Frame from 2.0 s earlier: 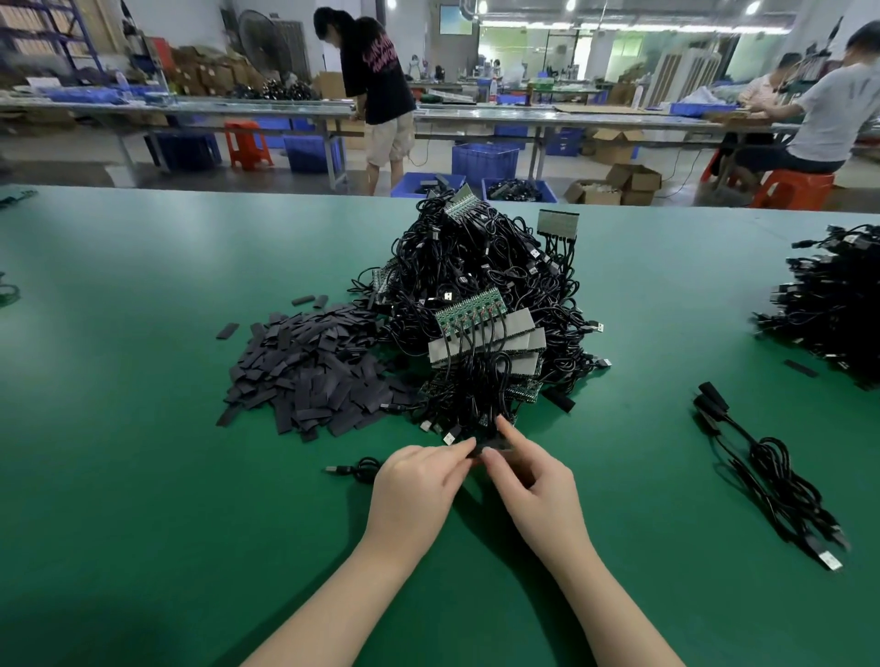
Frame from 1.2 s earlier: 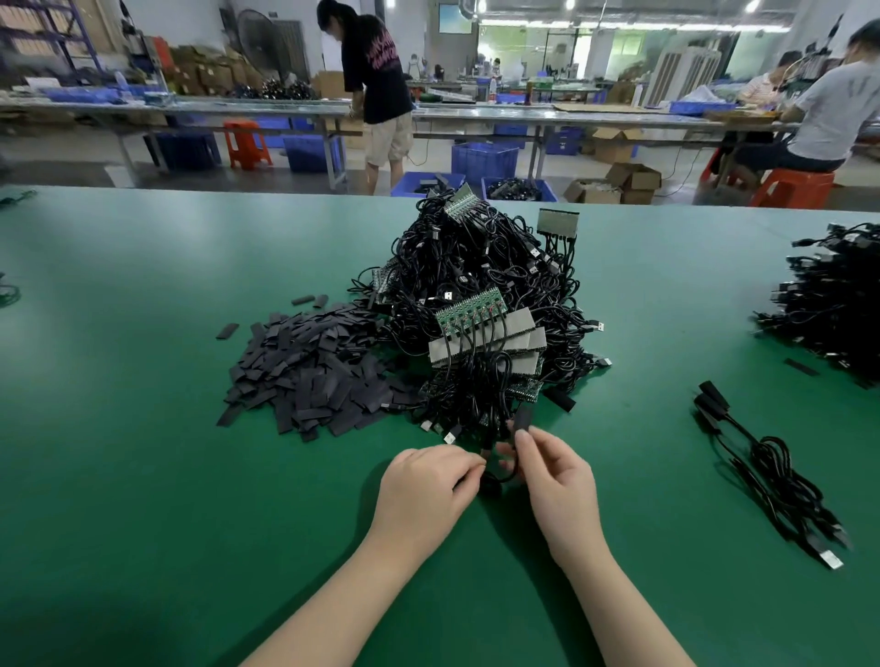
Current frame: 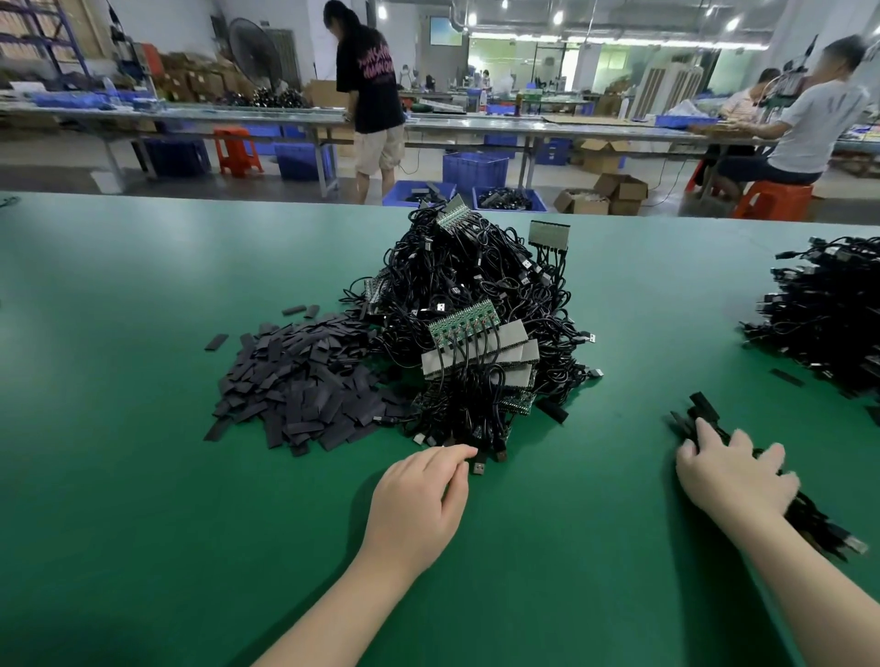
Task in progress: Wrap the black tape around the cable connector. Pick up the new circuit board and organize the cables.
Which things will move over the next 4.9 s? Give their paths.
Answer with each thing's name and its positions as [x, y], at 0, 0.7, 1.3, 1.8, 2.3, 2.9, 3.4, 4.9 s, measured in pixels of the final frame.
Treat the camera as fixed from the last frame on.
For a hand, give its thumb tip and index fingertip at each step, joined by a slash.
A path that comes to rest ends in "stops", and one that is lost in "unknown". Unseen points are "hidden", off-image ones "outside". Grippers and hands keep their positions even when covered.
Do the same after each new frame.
green circuit board strip with cables: [463, 325] [461, 327] [455, 387] [449, 413] [453, 406] [434, 377] [453, 333] [453, 333]
black USB cable with small circuit board: hidden hidden [500, 468] [507, 489] [516, 487] [531, 497] [530, 511] [254, 499]
left hand: [462, 465]/[473, 451] [452, 466]/[466, 452] [460, 405]/[420, 346] [471, 426]/[442, 393] [481, 413]/[449, 392] [457, 379]/[436, 351] [475, 258]/[441, 231] [335, 450]/[342, 432]
right hand: [693, 444]/[707, 424] [480, 306]/[504, 313] [485, 399]/[487, 388] [478, 420]/[477, 429] [482, 399]/[490, 410] [543, 396]/[543, 408] [568, 438]/[568, 451] [349, 459]/[368, 445]

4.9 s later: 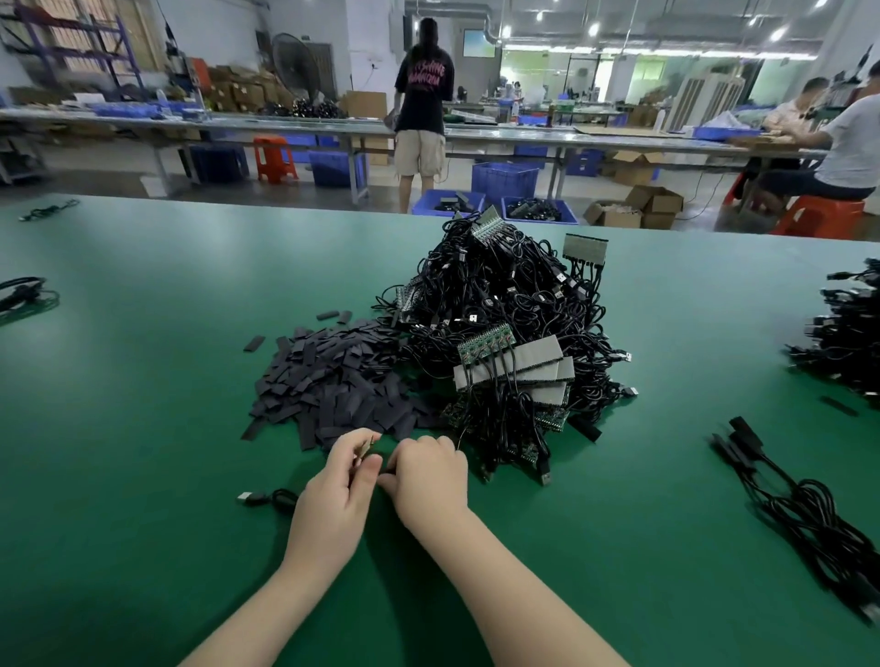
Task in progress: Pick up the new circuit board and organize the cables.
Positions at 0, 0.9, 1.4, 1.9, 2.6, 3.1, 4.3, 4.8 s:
black USB cable with small circuit board: [291, 501] [401, 494] [401, 493] [401, 492] [400, 491] [411, 496] [410, 505] [408, 505]
left hand: [370, 457]/[377, 439] [498, 481]/[510, 452] [520, 504]/[522, 477] [510, 495]/[520, 475] [518, 500]/[510, 494] [498, 496]/[501, 461] [503, 489]/[516, 466] [509, 490]/[516, 466]
right hand: [380, 466]/[398, 453] [529, 484]/[539, 469] [525, 488]/[539, 469] [524, 498]/[526, 474] [539, 483]/[539, 474] [545, 476]/[546, 475] stops

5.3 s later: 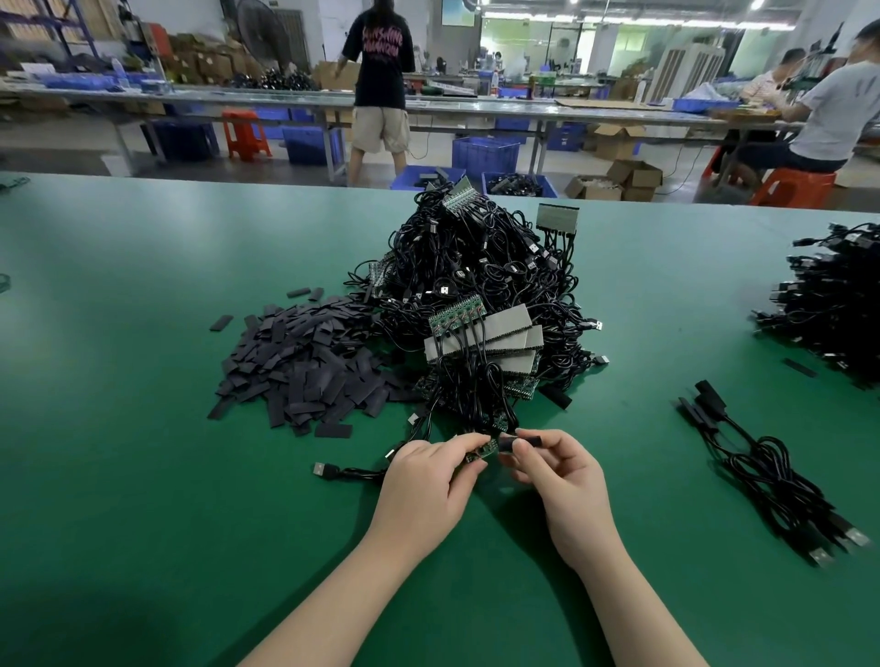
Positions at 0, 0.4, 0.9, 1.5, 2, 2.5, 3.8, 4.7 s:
right hand: [518, 445]/[516, 435] [516, 448]/[511, 443] [508, 449]/[507, 439] [509, 446]/[507, 437] [508, 446]/[507, 438] [510, 443]/[506, 435] [515, 434]/[508, 441] [499, 450]/[498, 441]

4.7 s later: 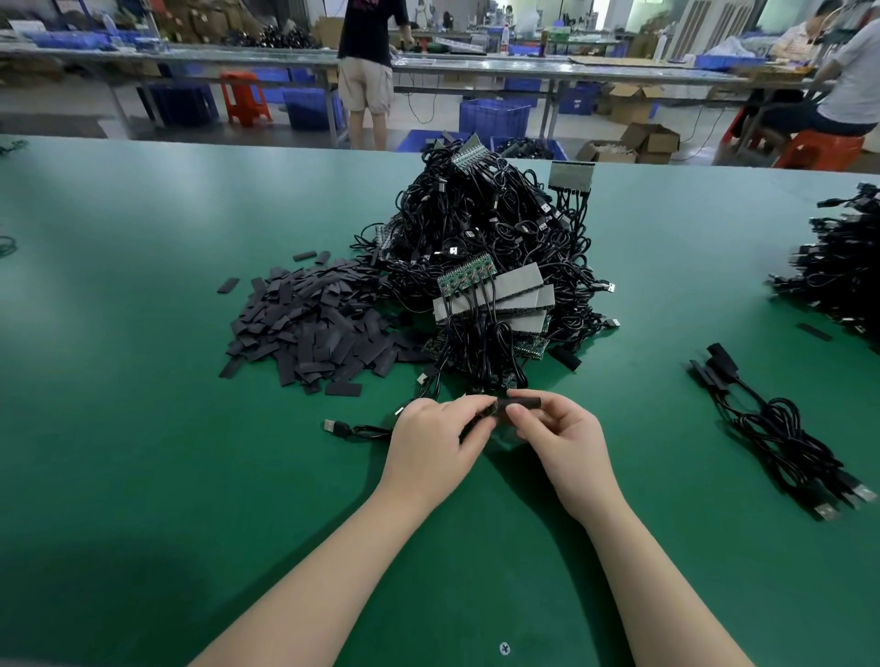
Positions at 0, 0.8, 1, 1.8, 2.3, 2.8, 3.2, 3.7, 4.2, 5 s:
black USB cable with small circuit board: [381, 433] [380, 432] [380, 432] [374, 433] [386, 435] [385, 434] [382, 434] [383, 432] [382, 433] [510, 422]
flat black sleeve: [518, 404] [517, 405] [517, 406] [516, 408] [519, 404] [517, 406] [517, 403] [514, 406] [508, 398] [535, 380]
left hand: [491, 416]/[491, 398] [485, 412]/[495, 396] [484, 412]/[494, 398] [491, 414]/[480, 399] [491, 420]/[494, 405] [489, 414]/[491, 399] [492, 415]/[490, 407] [489, 418]/[487, 403] [488, 422]/[486, 399] [489, 432]/[504, 417]
right hand: [508, 407]/[507, 398] [505, 408]/[498, 399] [505, 409]/[498, 401] [501, 412]/[498, 404] [505, 409]/[501, 405] [503, 407]/[497, 405] [508, 406]/[499, 407] [500, 410]/[491, 409] [507, 407]/[511, 372] [527, 403]/[526, 396]

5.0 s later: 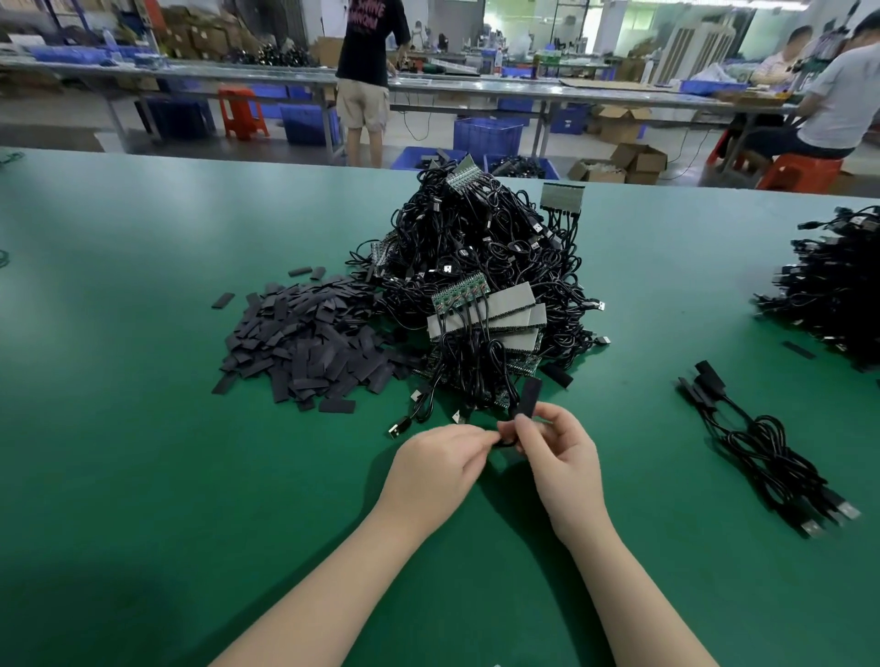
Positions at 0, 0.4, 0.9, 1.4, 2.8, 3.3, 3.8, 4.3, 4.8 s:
green circuit board strip with cables: [461, 294] [461, 294] [461, 294] [457, 295] [483, 265] [469, 267] [459, 291] stops
black USB cable with small circuit board: [503, 440] [729, 430] [767, 435] [767, 435] [767, 435] [767, 435] [767, 435] hidden hidden
flat black sleeve: [528, 397] [699, 351] hidden hidden hidden hidden hidden hidden hidden
black USB cable with small circuit board: hidden hidden hidden hidden [530, 324] [598, 331] [411, 452] [387, 458] [384, 459]
left hand: [483, 449]/[497, 434] [478, 442]/[499, 423] [471, 442]/[495, 426] [464, 418]/[484, 401] [484, 266]/[477, 267] [469, 269]/[463, 246] [345, 344]/[345, 333] [380, 368]/[368, 354] [377, 364]/[364, 352]
right hand: [520, 420]/[519, 413] [715, 367]/[709, 362] [636, 333]/[648, 313] [472, 286]/[496, 284] [533, 250]/[533, 261] [607, 223]/[615, 230] [501, 417]/[515, 408] [475, 436]/[475, 437] [476, 435]/[476, 437]

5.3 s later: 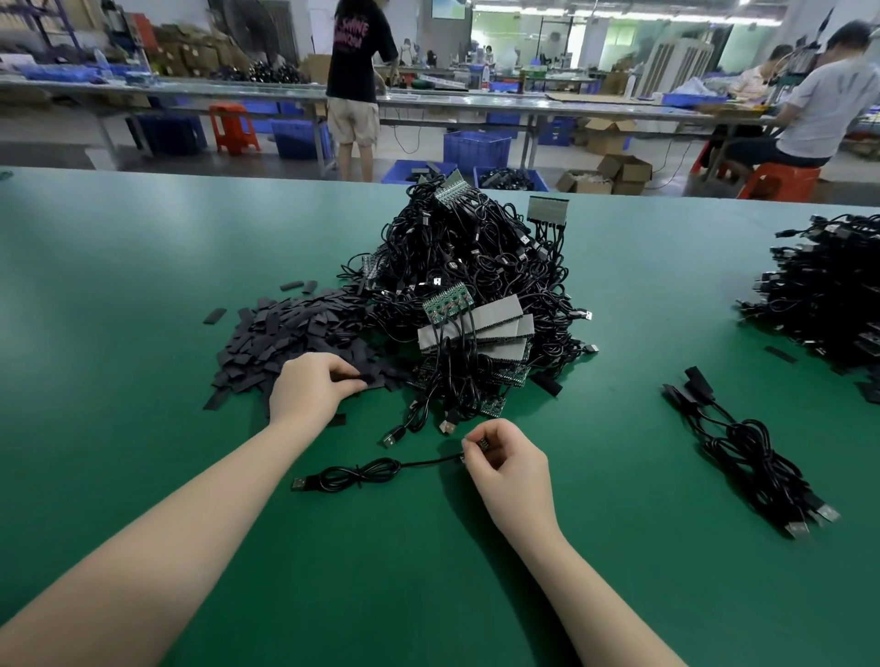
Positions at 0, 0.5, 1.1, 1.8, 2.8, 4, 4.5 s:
black USB cable with small circuit board: [377, 472] [378, 471] [356, 475] [360, 470] stops
flat black sleeve: [349, 375] [378, 357] [466, 429] [494, 422] [492, 435] [504, 427] [499, 428]
left hand: [364, 379]/[357, 374] [380, 361]/[380, 350] [462, 436]/[473, 417] [464, 430]/[473, 405] [472, 443]/[480, 429] [470, 441]/[478, 421] [473, 443]/[480, 420]
right hand: [468, 446]/[465, 448] [466, 441]/[466, 436] [477, 431]/[475, 426] [507, 418]/[507, 417] [478, 441]/[475, 427] [494, 432]/[490, 423] [488, 435]/[485, 425]

